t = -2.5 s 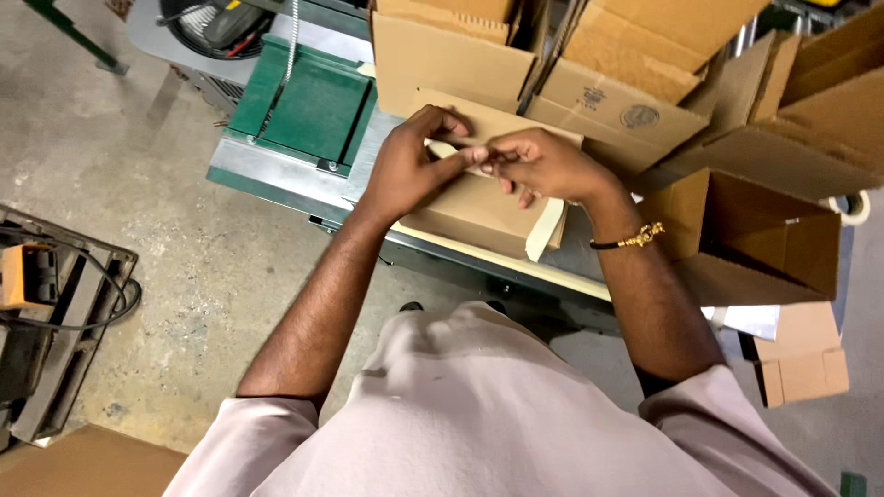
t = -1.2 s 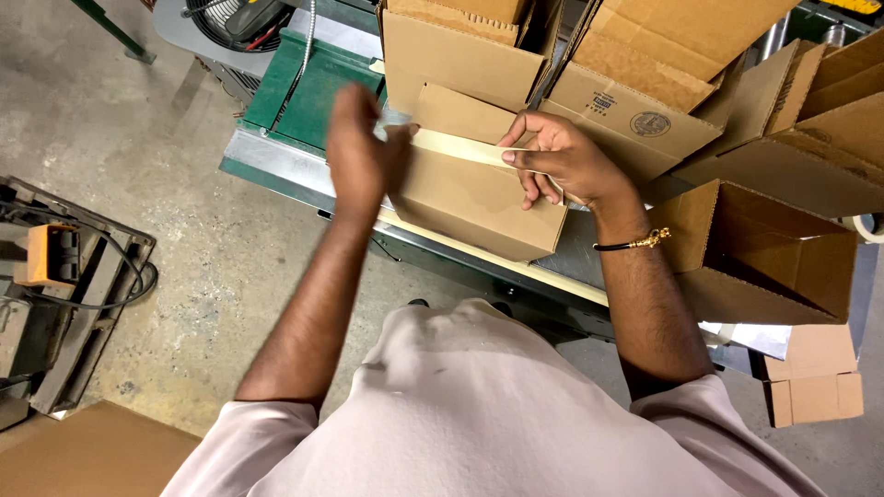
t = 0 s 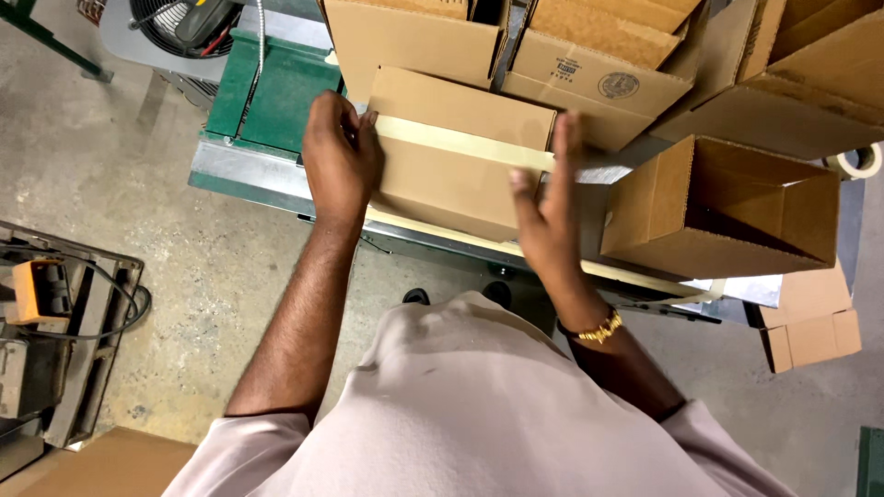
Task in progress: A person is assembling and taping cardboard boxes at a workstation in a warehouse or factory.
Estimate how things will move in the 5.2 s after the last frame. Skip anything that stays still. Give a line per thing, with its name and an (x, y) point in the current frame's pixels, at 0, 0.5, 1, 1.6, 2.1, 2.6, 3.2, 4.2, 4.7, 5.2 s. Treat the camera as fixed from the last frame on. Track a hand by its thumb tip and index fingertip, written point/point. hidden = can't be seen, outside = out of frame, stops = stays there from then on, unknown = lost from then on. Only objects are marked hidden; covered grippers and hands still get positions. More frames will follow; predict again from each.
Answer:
wide cardboard box: (459, 155) (455, 154) (457, 154) (445, 188) (518, 210) stops
narrow cardboard box: (809, 320) (809, 320) (809, 320) (809, 320) (809, 320) (809, 320) (868, 306) outside outside outside
masking tape strip: (463, 142) (458, 138) (459, 133) (454, 113) hidden hidden hidden hidden hidden hidden
left hand: (363, 116)/(352, 130) (370, 117)/(372, 118) (393, 154)/(368, 118) (369, 168)/(376, 167) (464, 219)/(445, 175) (479, 203)/(460, 172) (786, 355)/(783, 347) outside outside outside
right hand: (526, 172)/(564, 126) (527, 164)/(566, 127) (545, 151)/(567, 122) (518, 274)/(551, 195) (639, 257)/(616, 240) (769, 373)/(757, 372) outside/(876, 364) outside outside outside

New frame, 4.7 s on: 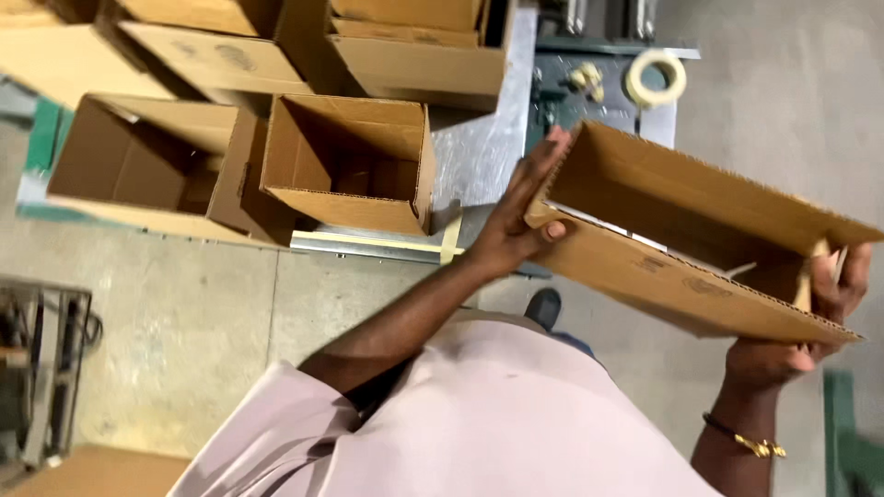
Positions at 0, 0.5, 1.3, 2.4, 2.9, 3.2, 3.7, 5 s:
narrow cardboard box: (691, 242) (694, 204) (642, 217) (600, 226) (599, 230) (609, 233) (600, 231) (600, 231)
masking tape strip: (450, 237) (450, 237) (450, 237) (485, 272) (653, 225) (631, 225) (620, 224) (610, 211)
left hand: (569, 226)/(563, 141) (580, 200)/(589, 188) (567, 211)/(567, 198) (487, 259)/(486, 267) (688, 221)/(679, 219) (659, 221)/(654, 220) (651, 223)/(648, 220) (640, 210)/(636, 192)
right hand: (807, 374)/(837, 268) (796, 221)/(851, 175) (707, 212)/(719, 210) (665, 212)/(666, 207) (670, 221)/(676, 214) (719, 210)/(689, 208) (682, 207)/(683, 215) (672, 219)/(680, 221)

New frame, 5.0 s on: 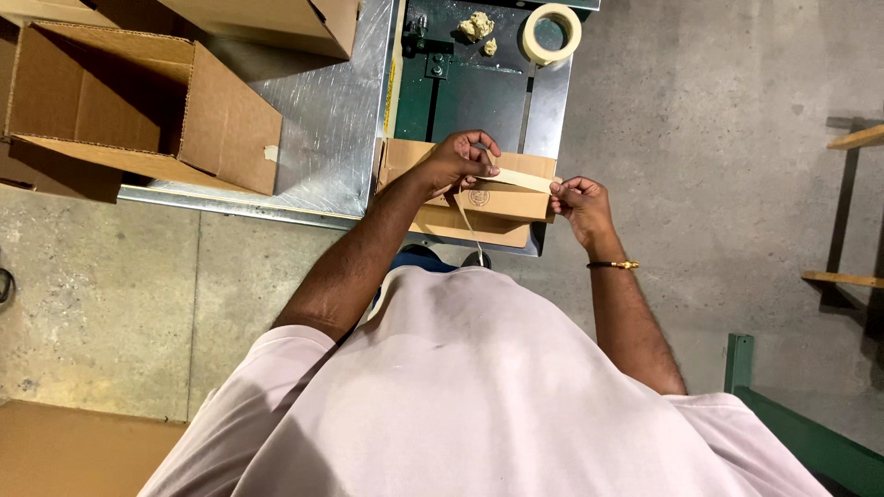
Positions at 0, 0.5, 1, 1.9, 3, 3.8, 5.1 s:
narrow cardboard box: (467, 193) (467, 193) (455, 191) (480, 191) (483, 200) (498, 207) outside
masking tape strip: (483, 174) (482, 176) (473, 179) (483, 175) (484, 185) (497, 190) hidden
left hand: (497, 175)/(497, 155) (496, 178)/(496, 156) (496, 178)/(497, 155) (430, 171)/(412, 166) (407, 183)/(395, 168) (434, 171)/(413, 171) unknown
right hand: (549, 185)/(557, 188) (553, 193)/(568, 178) (487, 209)/(519, 143) (539, 232)/(552, 159) (541, 236)/(554, 166) (517, 240)/(588, 177) (84, 100)/outside

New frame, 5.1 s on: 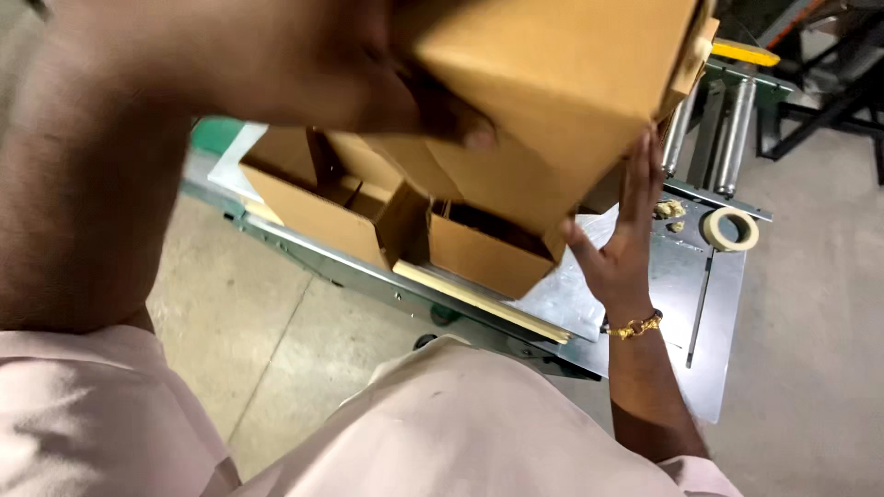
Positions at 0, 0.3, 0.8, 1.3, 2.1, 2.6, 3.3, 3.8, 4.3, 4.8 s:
narrow cardboard box: (532, 104) (552, 108) (579, 86) (615, 90) (573, 105) (558, 97) (529, 81) (500, 75) (484, 95) (462, 92)
open brown cardboard box: (490, 251) (490, 251) (490, 251) (490, 251) (490, 251) (483, 234) (485, 244) stops
masking tape strip: hidden (676, 65) (730, 29) (758, 51) (707, 17) outside outside outside outside outside
right hand: (567, 214)/(641, 149) (512, 249)/(537, 199) (547, 220)/(573, 189) (562, 235)/(600, 182) (536, 215)/(562, 193) (488, 249)/(504, 244) (507, 271)/(498, 229) (525, 262)/(524, 243) (528, 238)/(544, 201) (528, 234)/(541, 202)

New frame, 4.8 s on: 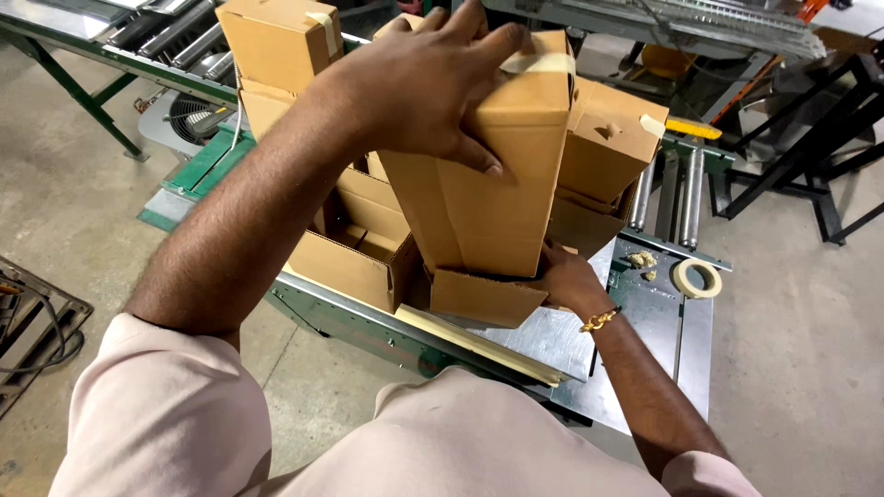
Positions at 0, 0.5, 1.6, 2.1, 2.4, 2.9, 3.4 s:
narrow cardboard box: (483, 166) (486, 190) (483, 237) (541, 244) (528, 220) (533, 224) (566, 114)
open brown cardboard box: (486, 297) (487, 297) (450, 288) (494, 289) (496, 281) (504, 293) (514, 249)
masking tape strip: (539, 64) (543, 117) (509, 221) (579, 221) (584, 220) (581, 215) (677, 62)
left hand: (497, 181)/(529, 46) (486, 206)/(542, 101) (494, 272)/(505, 187) (552, 281)/(574, 197) (416, 248)/(396, 207) (492, 308)/(452, 228) (471, 280)/(412, 164)
right hand: (524, 284)/(534, 255) (532, 295)/(534, 246) (491, 275)/(525, 208) (572, 280)/(612, 220) (658, 304)/(640, 235) (513, 337)/(539, 281) (525, 268)/(562, 222)

